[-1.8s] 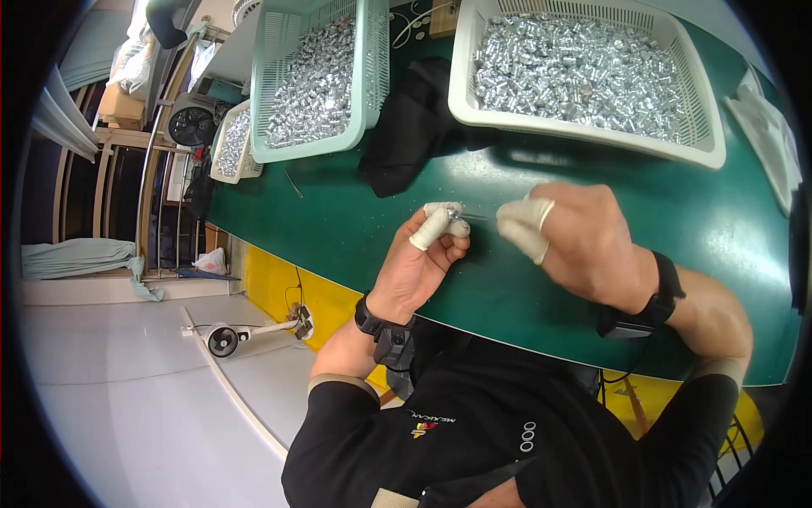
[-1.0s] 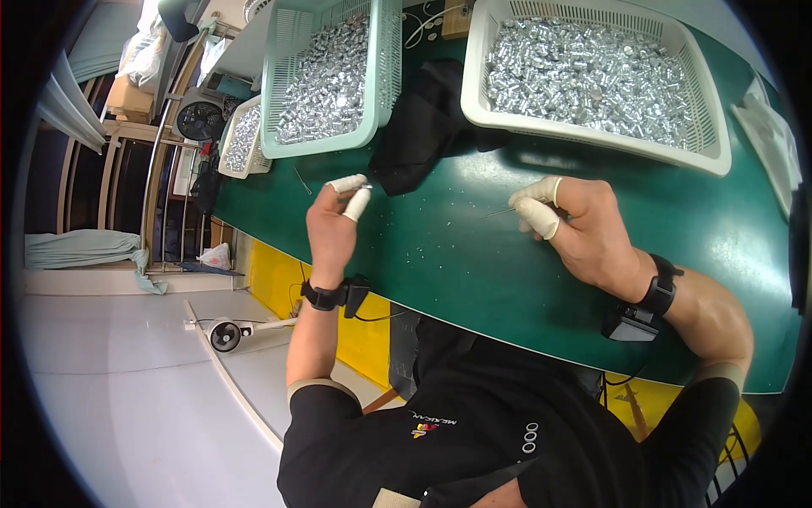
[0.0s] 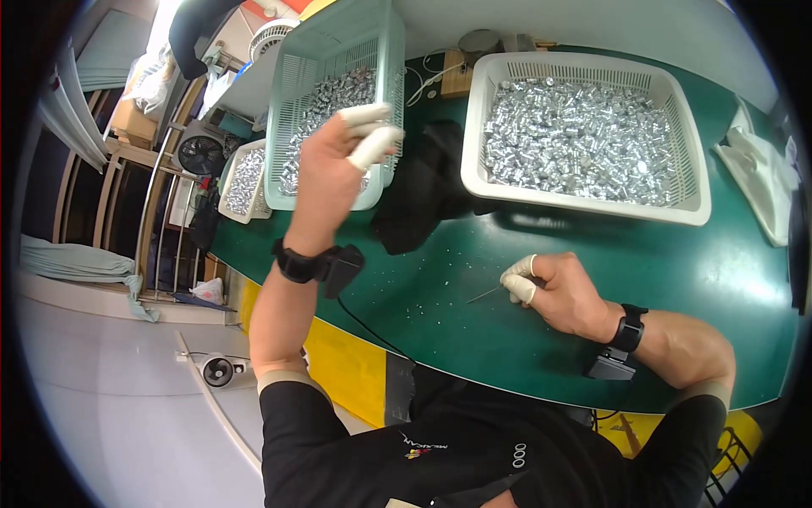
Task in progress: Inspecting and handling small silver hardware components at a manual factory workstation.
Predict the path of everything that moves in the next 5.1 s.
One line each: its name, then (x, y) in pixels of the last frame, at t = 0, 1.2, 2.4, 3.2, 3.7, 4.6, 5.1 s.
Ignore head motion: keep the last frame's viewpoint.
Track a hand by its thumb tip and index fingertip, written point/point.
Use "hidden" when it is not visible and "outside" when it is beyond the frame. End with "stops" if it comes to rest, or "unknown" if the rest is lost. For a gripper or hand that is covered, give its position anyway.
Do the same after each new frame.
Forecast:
thin metal needle tool: (486, 293) (487, 283) (493, 249) (491, 257) (493, 264) (498, 261) (506, 242)
small silver metal component: hidden (447, 238) (452, 247) (456, 258) (467, 261) (476, 266) (471, 257)
left hand: (390, 135)/(390, 115) (435, 246)/(445, 231) (440, 242)/(454, 235) (449, 259)/(450, 246) (462, 268)/(459, 251) (477, 276)/(469, 256) (472, 269)/(463, 244)
right hand: (508, 281)/(508, 286) (512, 272)/(510, 277) (529, 251)/(519, 242) (521, 266)/(520, 253) (519, 274)/(515, 260) (524, 255)/(513, 247) (544, 215)/(531, 236)

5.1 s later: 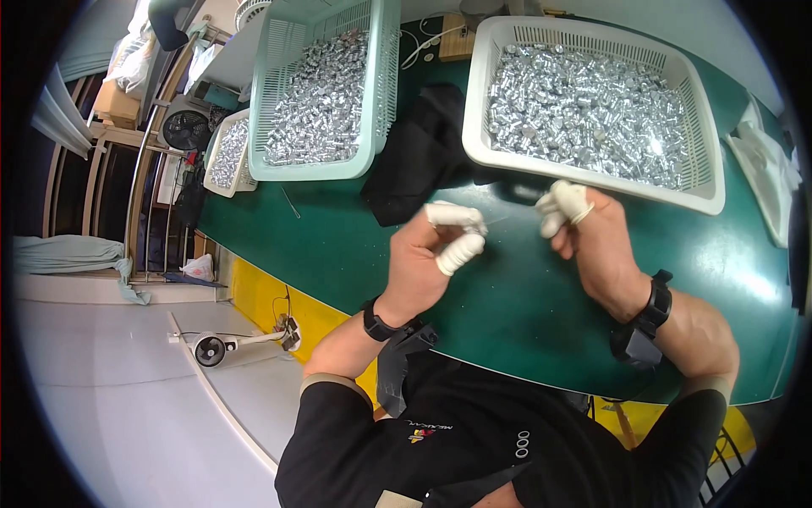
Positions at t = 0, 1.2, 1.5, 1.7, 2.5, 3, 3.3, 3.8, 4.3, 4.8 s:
thin metal needle tool: (511, 215) (502, 238) (500, 234) (500, 236) (500, 231) (500, 228) (492, 228) (495, 219) stops
left hand: (474, 242)/(465, 216) (471, 251)/(459, 224) (467, 248)/(462, 220) (466, 251)/(463, 224) (474, 241)/(465, 219) (469, 243)/(464, 230) (467, 237)/(459, 222) (463, 230)/(462, 219) (463, 228)/(462, 218) (461, 222)/(460, 214)
right hand: (554, 188)/(538, 210) (534, 246)/(533, 233) (538, 243)/(527, 229) (535, 238)/(520, 232) (528, 221)/(512, 208) (525, 235)/(532, 223) (518, 236)/(525, 234) (520, 237)/(524, 223) stops

